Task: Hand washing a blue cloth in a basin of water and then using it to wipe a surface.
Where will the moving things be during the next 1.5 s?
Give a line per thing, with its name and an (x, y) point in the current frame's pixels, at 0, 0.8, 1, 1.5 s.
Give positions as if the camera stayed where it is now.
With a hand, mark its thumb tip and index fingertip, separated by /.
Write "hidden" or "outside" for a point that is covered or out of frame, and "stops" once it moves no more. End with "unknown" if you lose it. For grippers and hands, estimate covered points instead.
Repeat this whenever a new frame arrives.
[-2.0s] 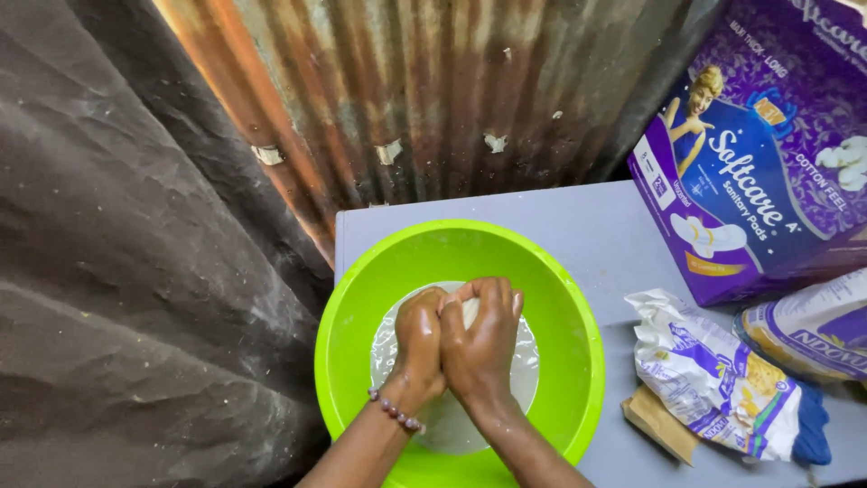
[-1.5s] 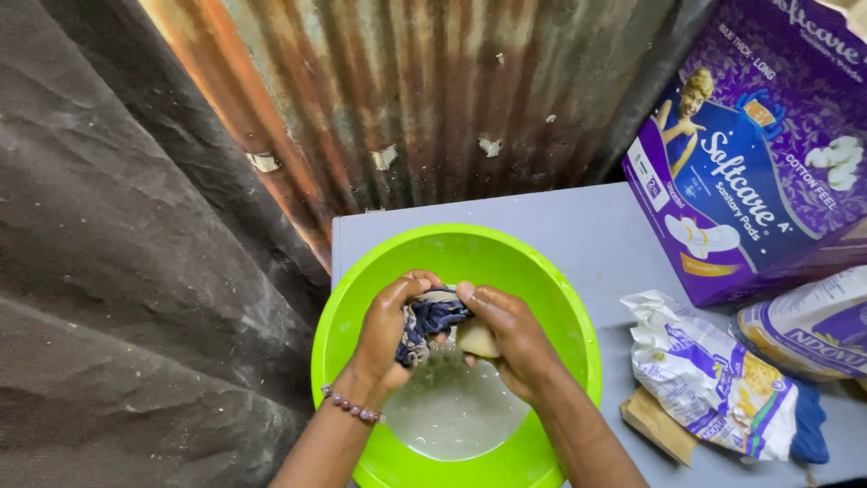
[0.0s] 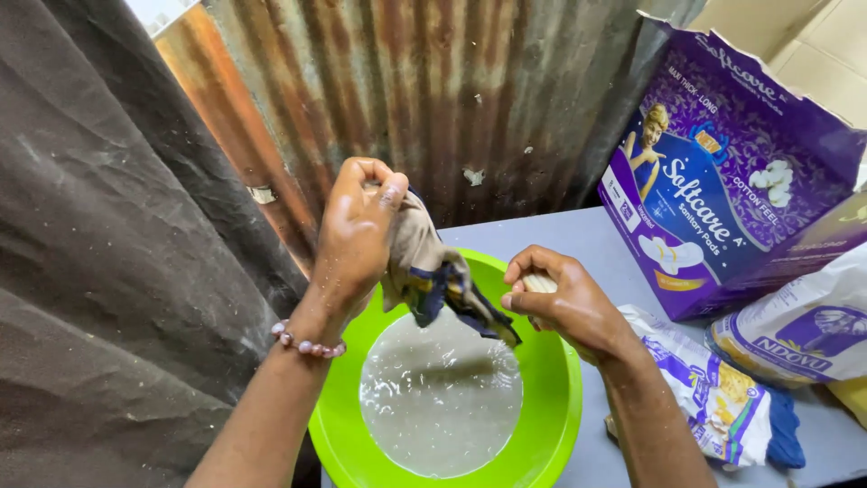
navy, beige and yellow striped cloth: (436, 275) (445, 256) (455, 273) (474, 270)
beige bar of soap: (539, 283) (555, 303) (576, 288) (579, 271)
left hand: (404, 181)/(400, 184) (361, 191)/(355, 195) (376, 204)/(368, 210) (390, 226)/(375, 213)
right hand: (505, 303)/(504, 285) (538, 257)/(540, 267) (562, 238)/(570, 243) (550, 243)/(557, 210)

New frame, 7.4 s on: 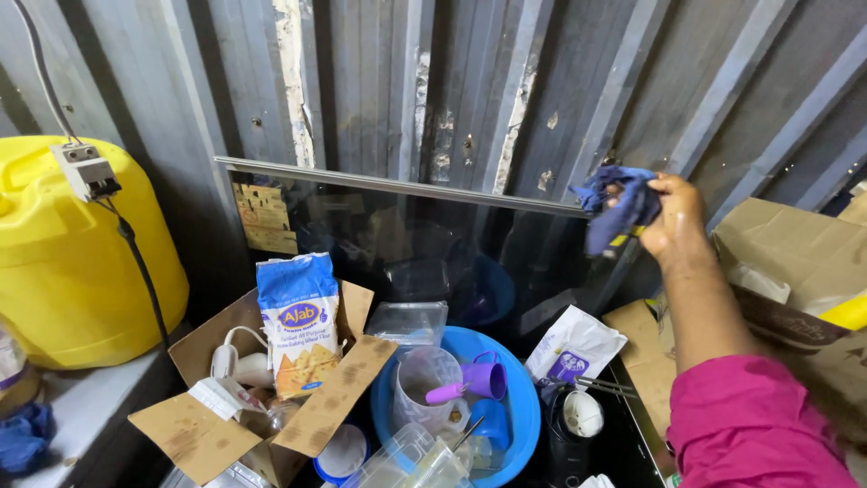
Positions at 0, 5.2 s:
larger blue cloth: (618, 206) (524, 234)
right hand: (643, 178)/(644, 172) (506, 182)/(527, 188)

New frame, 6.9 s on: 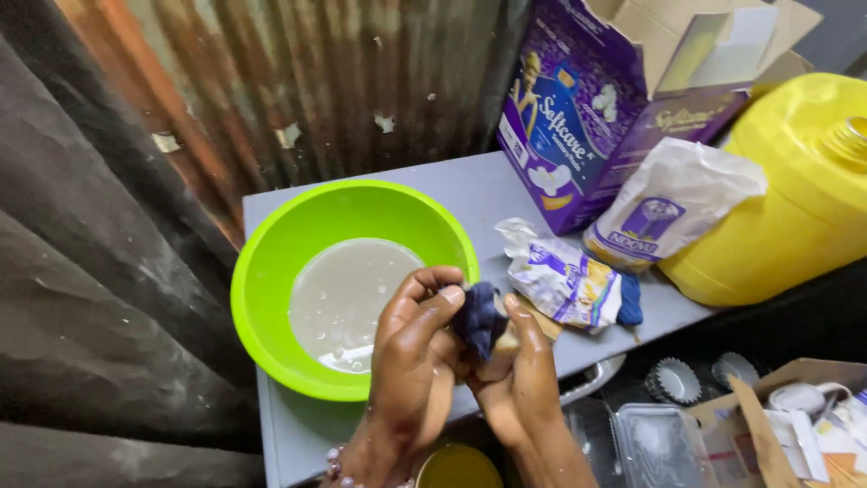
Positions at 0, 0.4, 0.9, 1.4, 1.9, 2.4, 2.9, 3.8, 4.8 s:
navy, beige and yellow striped cloth: (477, 319) (374, 263) (337, 202) (334, 228) (368, 242) (316, 265) (326, 251) (345, 226) (350, 224)
beige bar of soap: (503, 344) (368, 297) (348, 230) (366, 219) (359, 219) (352, 218) (345, 218) (503, 190) hidden
left hand: (458, 294)/(457, 278) (350, 244)/(372, 255) (329, 199)/(335, 221) (308, 175)/(314, 197) (342, 191)/(345, 208) (308, 242)/(310, 248) (330, 216)/(319, 225) (343, 218)/(348, 211) (334, 215)/(330, 212)
right hand: (506, 299)/(483, 304) (367, 277)/(365, 270) (343, 223)/(337, 210) (345, 228)/(347, 214) (359, 208)/(367, 214) (320, 238)/(319, 244) (330, 204)/(340, 209) (483, 198)/(487, 195) (366, 197)/(371, 196)

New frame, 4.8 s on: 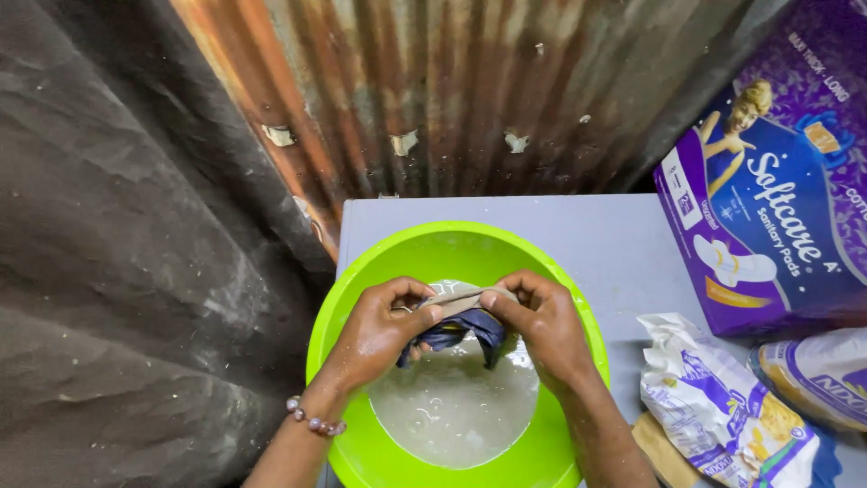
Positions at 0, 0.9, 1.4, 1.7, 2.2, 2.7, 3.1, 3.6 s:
navy, beige and yellow striped cloth: (457, 325) hidden hidden (436, 331) (441, 315) (455, 342) (430, 327) (444, 319)
left hand: (441, 313)/(436, 300) (432, 300)/(452, 315) (439, 305)/(454, 317) (440, 295)/(443, 302) (413, 324)/(412, 315) (455, 377)/(447, 383) (421, 269)/(426, 290) (402, 253)/(401, 276)
right hand: (486, 295)/(491, 293) (418, 269)/(431, 308) (424, 283)/(436, 323) (438, 266)/(447, 308) (463, 345)/(479, 340) (482, 344)/(469, 353) (473, 330)/(477, 336) (488, 320)/(478, 303)

